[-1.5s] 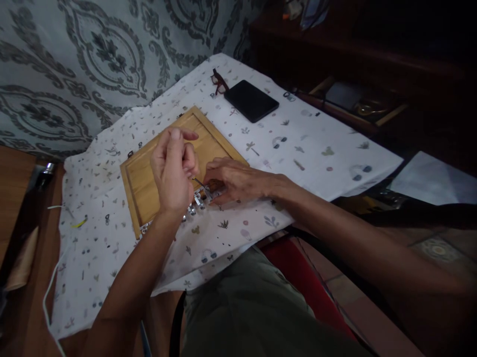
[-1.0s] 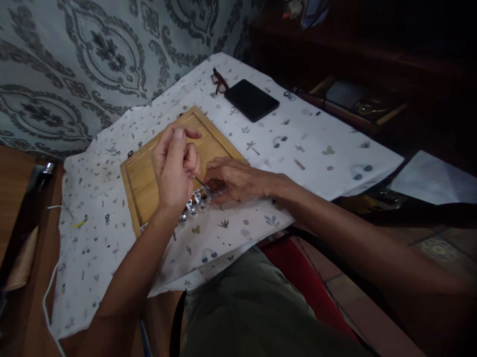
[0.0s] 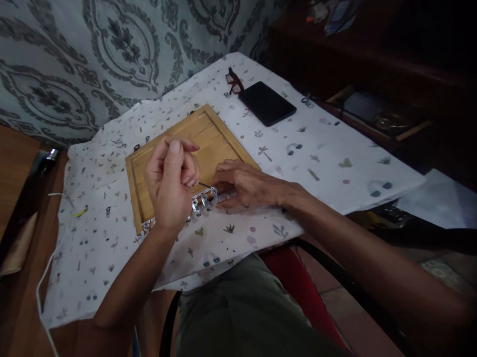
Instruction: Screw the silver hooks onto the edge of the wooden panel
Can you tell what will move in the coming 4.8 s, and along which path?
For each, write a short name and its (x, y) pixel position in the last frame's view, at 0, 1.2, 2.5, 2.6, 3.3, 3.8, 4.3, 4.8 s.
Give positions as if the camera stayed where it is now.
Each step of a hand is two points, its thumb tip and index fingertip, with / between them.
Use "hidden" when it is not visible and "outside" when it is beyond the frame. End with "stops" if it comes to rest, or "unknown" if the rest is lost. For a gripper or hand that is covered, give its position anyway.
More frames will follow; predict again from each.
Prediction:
yellow and black screwdriver: (200, 182) (191, 187) (206, 183) (206, 184) (208, 184) (203, 183) (203, 181) (208, 180)
left hand: (187, 130)/(198, 155) (194, 135)/(205, 162) (215, 133)/(218, 153) (210, 133)/(216, 153) (214, 132)/(217, 155) (191, 135)/(210, 153) (195, 132)/(216, 151) (194, 118)/(216, 147)

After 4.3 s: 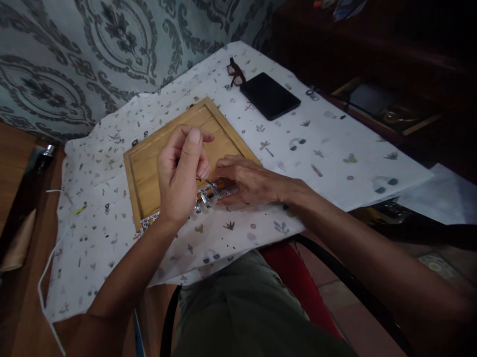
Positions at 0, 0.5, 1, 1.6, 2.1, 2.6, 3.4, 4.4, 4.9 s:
yellow and black screwdriver: (203, 178) (207, 177) (211, 175) (211, 178) (197, 182) (202, 183) (206, 180) (212, 181) (214, 180)
left hand: (194, 125)/(217, 146) (193, 109)/(217, 142) (230, 114)/(224, 138) (232, 124)/(227, 143) (174, 122)/(184, 136) (187, 129)/(195, 147) (196, 130)/(201, 144) (198, 124)/(211, 146) (188, 129)/(220, 153)

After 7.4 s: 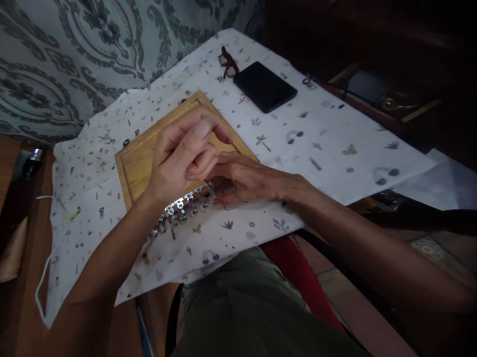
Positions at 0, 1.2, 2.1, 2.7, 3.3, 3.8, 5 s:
left hand: (221, 109)/(222, 152) (215, 127)/(220, 144) (219, 126)/(224, 150) (229, 124)/(228, 142) (207, 115)/(213, 133) (197, 112)/(205, 129) (225, 125)/(233, 140)

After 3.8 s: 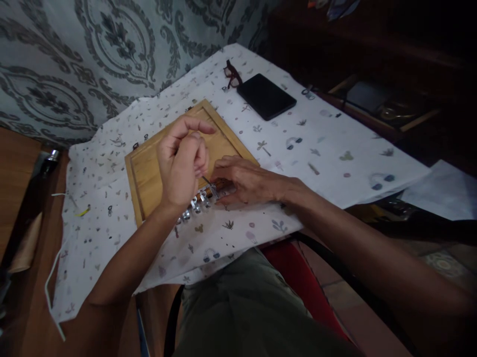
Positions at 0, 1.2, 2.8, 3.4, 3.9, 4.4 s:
yellow and black screwdriver: (204, 178) (202, 179) (197, 165) (199, 168) (191, 169) (189, 167)
left hand: (203, 120)/(208, 135) (225, 132)/(233, 145) (200, 170)/(194, 165) (195, 172)/(187, 170) (199, 172)/(177, 178) (198, 173)/(186, 173)

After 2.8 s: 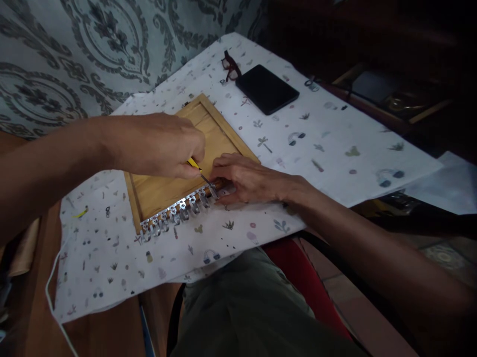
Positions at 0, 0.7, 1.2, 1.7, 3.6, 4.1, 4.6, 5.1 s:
yellow and black screwdriver: (195, 165) (197, 168) (188, 169) (186, 167) hidden (174, 190) (178, 189) (177, 187)
left hand: (197, 170)/(192, 165) (193, 172)/(185, 169) (196, 172)/(174, 179) (195, 173)/(183, 173) unknown
right hand: (213, 203)/(220, 190) (214, 202)/(218, 191) (214, 203)/(218, 191) (214, 202)/(216, 190) (215, 204)/(210, 188) stops

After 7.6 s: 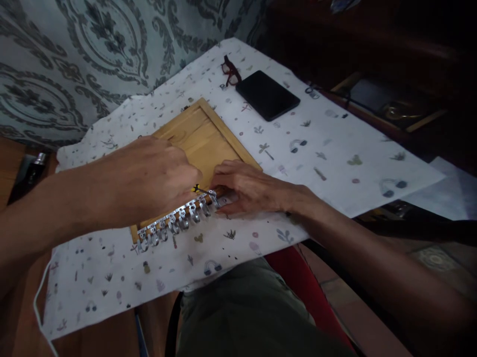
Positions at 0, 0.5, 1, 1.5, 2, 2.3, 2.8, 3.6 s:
yellow and black screwdriver: (195, 188) (195, 185) (196, 187) (197, 188) (198, 191) (185, 184) (185, 188) (191, 191)
left hand: (191, 193)/(170, 199) (194, 190)/(176, 190) (182, 180)/(179, 196) (200, 193)/(171, 193) (181, 190)/(172, 200) (191, 188)/(164, 192) (174, 184)/(177, 191) (179, 189)/(187, 194)

